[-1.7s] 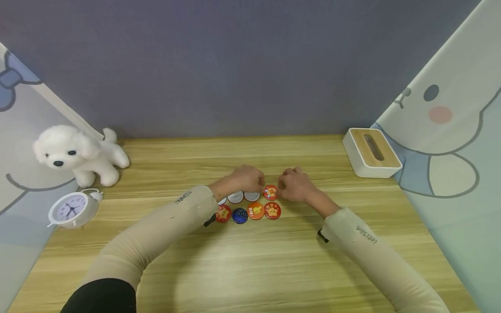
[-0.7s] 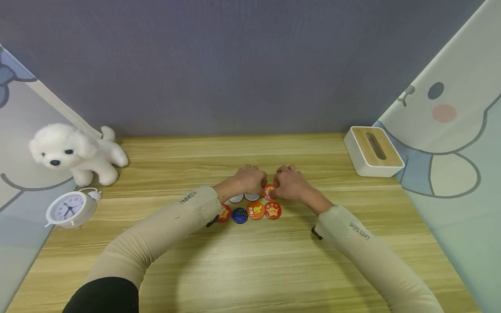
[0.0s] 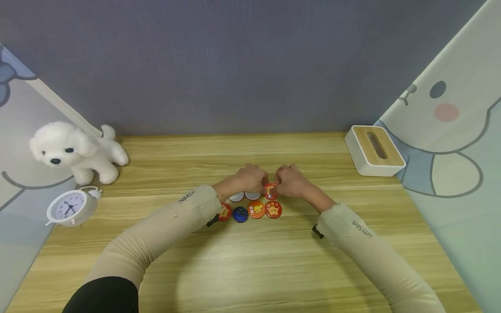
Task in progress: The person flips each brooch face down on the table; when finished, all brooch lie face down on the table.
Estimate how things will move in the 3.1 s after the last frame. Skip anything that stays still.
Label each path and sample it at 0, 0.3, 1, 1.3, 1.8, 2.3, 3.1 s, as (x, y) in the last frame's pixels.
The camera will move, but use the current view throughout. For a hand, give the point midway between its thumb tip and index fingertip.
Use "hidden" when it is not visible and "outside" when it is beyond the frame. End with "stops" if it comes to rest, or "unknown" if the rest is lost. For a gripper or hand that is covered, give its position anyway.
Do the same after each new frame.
red round brooch with yellow figure: (270, 191) (271, 191) (271, 188) (271, 185) (270, 181) (270, 177) (272, 176)
left hand: (266, 192) (266, 192) (264, 187) (263, 184) (264, 185) (264, 179) (265, 181)
right hand: (275, 194) (277, 195) (276, 194) (275, 188) (274, 185) (276, 180) (278, 177)

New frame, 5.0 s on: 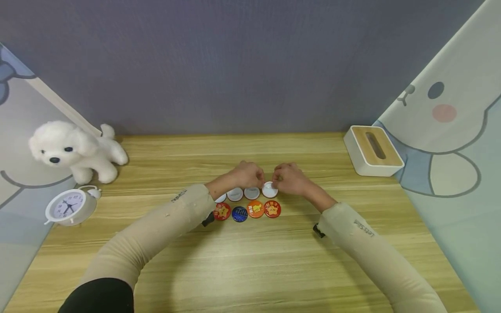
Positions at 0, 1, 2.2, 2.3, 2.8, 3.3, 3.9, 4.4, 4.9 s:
left hand: (263, 187) (261, 188) (262, 187) (261, 184) (240, 176) (206, 198) (200, 213) (208, 217) (209, 219)
right hand: (273, 187) (271, 185) (272, 187) (272, 187) (261, 176) (241, 190) (228, 204) (224, 213) (225, 217)

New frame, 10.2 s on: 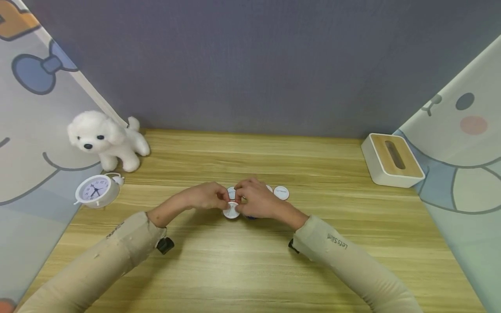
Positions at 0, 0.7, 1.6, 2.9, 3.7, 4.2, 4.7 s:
left hand: (225, 211) (222, 210) (225, 209) (226, 208) (229, 205) (243, 213) (244, 215)
right hand: (235, 210) (235, 209) (239, 211) (239, 211) (251, 203) (256, 213) (255, 216)

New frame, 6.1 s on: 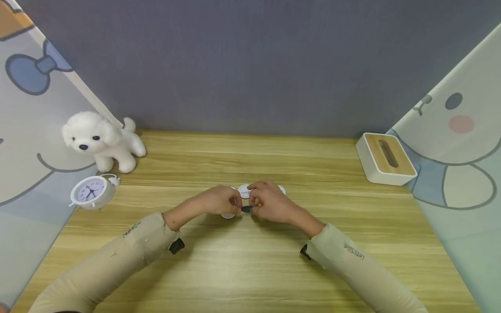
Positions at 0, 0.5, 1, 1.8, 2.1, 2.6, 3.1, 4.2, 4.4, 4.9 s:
blue round brooch: (247, 209) (247, 201) (246, 196) (244, 201) (244, 205) (247, 203) (246, 205) stops
left hand: (238, 215) (237, 203) (238, 201) (237, 201) (239, 204) stops
right hand: (251, 213) (251, 206) stops

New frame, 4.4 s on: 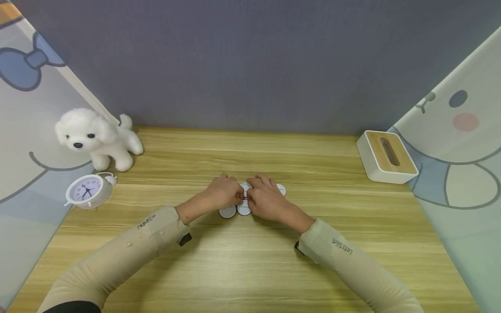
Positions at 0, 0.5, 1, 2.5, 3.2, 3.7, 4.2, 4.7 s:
left hand: (240, 206) (240, 205) (243, 201) (257, 210) (259, 217) (259, 208) (260, 209) (255, 206)
right hand: (250, 206) (250, 203) (263, 197) (267, 209) (269, 212) (270, 208) stops

